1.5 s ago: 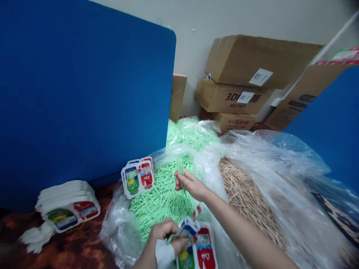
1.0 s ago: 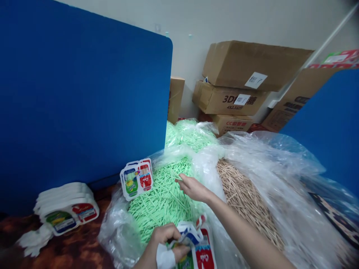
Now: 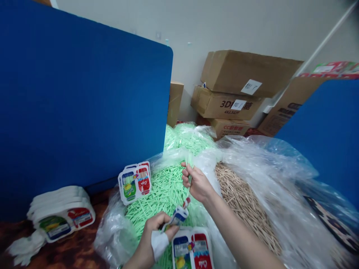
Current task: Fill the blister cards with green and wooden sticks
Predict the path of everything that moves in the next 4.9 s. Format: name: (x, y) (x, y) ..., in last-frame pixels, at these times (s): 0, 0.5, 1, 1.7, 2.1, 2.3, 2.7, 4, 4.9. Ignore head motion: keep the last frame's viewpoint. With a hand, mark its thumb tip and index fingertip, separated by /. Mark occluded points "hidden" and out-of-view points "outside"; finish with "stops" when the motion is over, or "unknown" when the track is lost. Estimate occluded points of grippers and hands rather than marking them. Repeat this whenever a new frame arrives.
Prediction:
green and red printed blister card: (179, 214) (177, 204) (176, 202) (173, 202) (172, 201) (174, 201) (174, 199) (134, 184) (134, 184)
green and red printed blister card: (192, 253) (192, 253) (192, 253) (192, 253) (192, 253) (192, 253) (192, 253) (192, 252) (214, 249)
bunch of green sticks: (189, 170) (192, 180) (188, 193) hidden hidden hidden hidden hidden hidden
left hand: (175, 225)/(171, 233) (175, 213)/(175, 217) (178, 210)/(179, 213) (177, 207)/(175, 211) (175, 207)/(176, 210) (170, 202)/(173, 205) (171, 203)/(166, 196) (131, 181)/(118, 172) (201, 244)/(194, 214)
right hand: (187, 163)/(183, 166) (187, 184)/(181, 183) (185, 194)/(183, 178) (184, 192)/(175, 179) (184, 197)/(176, 185) (189, 190)/(185, 177) (184, 194)/(181, 193) (199, 233)/(203, 230) (204, 219)/(202, 224)

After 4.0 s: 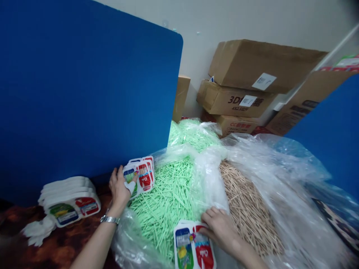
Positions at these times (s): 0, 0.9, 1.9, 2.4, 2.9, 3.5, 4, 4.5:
green and red printed blister card: (194, 247) (217, 248) (214, 225) (202, 223) (202, 223) (208, 224) (205, 225) (220, 224)
bunch of wooden sticks: hidden hidden hidden hidden (255, 215) (260, 222) (254, 217) (260, 202)
left hand: (135, 175)/(122, 166) (205, 240)/(197, 211) (206, 231)/(204, 236) (206, 232)/(199, 235) (206, 234)/(198, 234) (212, 233)/(203, 236) (210, 232)/(204, 234) (222, 232)/(219, 236)
right hand: (201, 229)/(205, 226) (208, 217)/(206, 221) (217, 220)/(218, 225) (247, 207)/(242, 199) (252, 214)/(251, 210) (254, 208)/(247, 211) (248, 212)/(240, 207) (263, 198)/(254, 194)

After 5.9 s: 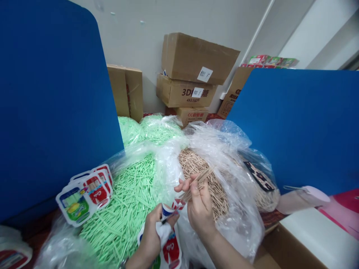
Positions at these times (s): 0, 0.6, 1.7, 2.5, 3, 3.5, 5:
green and red printed blister card: (172, 208) (177, 201) (158, 219) (88, 217) (95, 218) (90, 220) (91, 218)
bunch of wooden sticks: (197, 182) (185, 196) hidden hidden hidden hidden hidden
left hand: (177, 216)/(174, 217) (180, 206)/(176, 208) (163, 221)/(160, 231) (90, 225)/(91, 218) (97, 228)/(101, 227) (92, 230)/(98, 227) (93, 225)/(98, 218)
right hand: (195, 183)/(191, 179) (197, 188)/(196, 173) (163, 212)/(168, 215) (134, 196)/(141, 201) (130, 201)/(136, 197) (134, 197)/(129, 198) (133, 203)/(138, 198)

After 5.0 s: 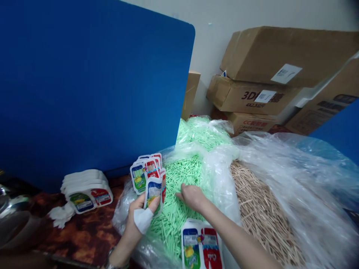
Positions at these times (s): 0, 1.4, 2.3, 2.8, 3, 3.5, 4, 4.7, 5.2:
green and red printed blister card: (155, 191) (171, 194) (180, 195) (182, 193) (180, 193) (176, 192) (179, 190) (145, 177) (144, 176)
green and red printed blister card: (201, 248) (201, 248) (201, 248) (201, 248) (201, 248) (201, 248) (201, 248) (201, 245) (204, 221)
bunch of green sticks: (182, 194) (203, 181) (201, 177) (197, 180) (190, 183) hidden hidden hidden hidden
left hand: (158, 197)/(159, 193) (171, 202)/(166, 211) (179, 203)/(179, 209) (180, 203)/(181, 205) (180, 200)/(181, 204) (180, 196)/(181, 198) (179, 192)/(175, 189) (144, 171)/(132, 161) (197, 233)/(187, 196)
right hand: (180, 193)/(183, 191) (203, 173)/(198, 175) (197, 178)/(190, 180) (198, 175)/(185, 175) (188, 186)/(182, 178) (188, 189)/(179, 177) (189, 184)/(189, 186) (207, 233)/(207, 223) (210, 205)/(213, 213)

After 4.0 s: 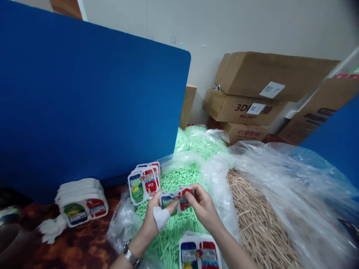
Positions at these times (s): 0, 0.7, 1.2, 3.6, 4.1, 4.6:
green and red printed blister card: (177, 200) (143, 186) stops
green and red printed blister card: (199, 256) (200, 261) (203, 232) hidden hidden (206, 238)
bunch of wooden sticks: hidden hidden hidden (255, 212) (265, 214) (261, 222)
left hand: (177, 201)/(173, 198) (143, 180)/(131, 169) (196, 246)/(185, 206) unknown
right hand: (187, 193)/(187, 195) (206, 248)/(206, 236) (208, 215)/(211, 223) (251, 210)/(253, 205) (252, 207)/(253, 205) (258, 210)/(252, 214)

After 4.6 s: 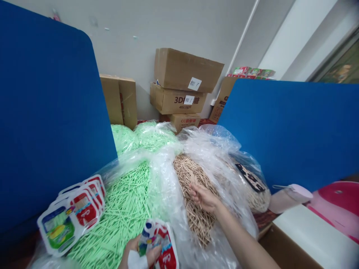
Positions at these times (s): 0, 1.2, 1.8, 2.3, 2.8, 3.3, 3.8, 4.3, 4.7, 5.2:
green and red printed blister card: (151, 237) (180, 205) (183, 195) (169, 203) (141, 234) (132, 242) (130, 245) (129, 238) (124, 231) (125, 213)
bunch of wooden sticks: (196, 193) (206, 183) (189, 192) hidden hidden hidden hidden hidden hidden hidden
bunch of green sticks: hidden hidden hidden hidden hidden hidden (123, 206) (136, 196) (140, 197) (141, 182)
left hand: (159, 244)/(158, 244) (184, 214)/(179, 217) (189, 202)/(186, 203) (173, 202)/(172, 202) (148, 232)/(145, 240) (126, 258)/outside (125, 262)/outside (126, 256)/outside (123, 245)/(120, 256) (125, 227)/(119, 237)
right hand: (192, 184)/(191, 189) (201, 182)/(195, 184) (197, 185)/(192, 171) (180, 188)/(175, 182) (139, 228)/(148, 226) (130, 203)/(128, 203) (124, 210)/(126, 210) (135, 201)/(135, 202) (135, 191)/(135, 195) (136, 186)/(131, 188)

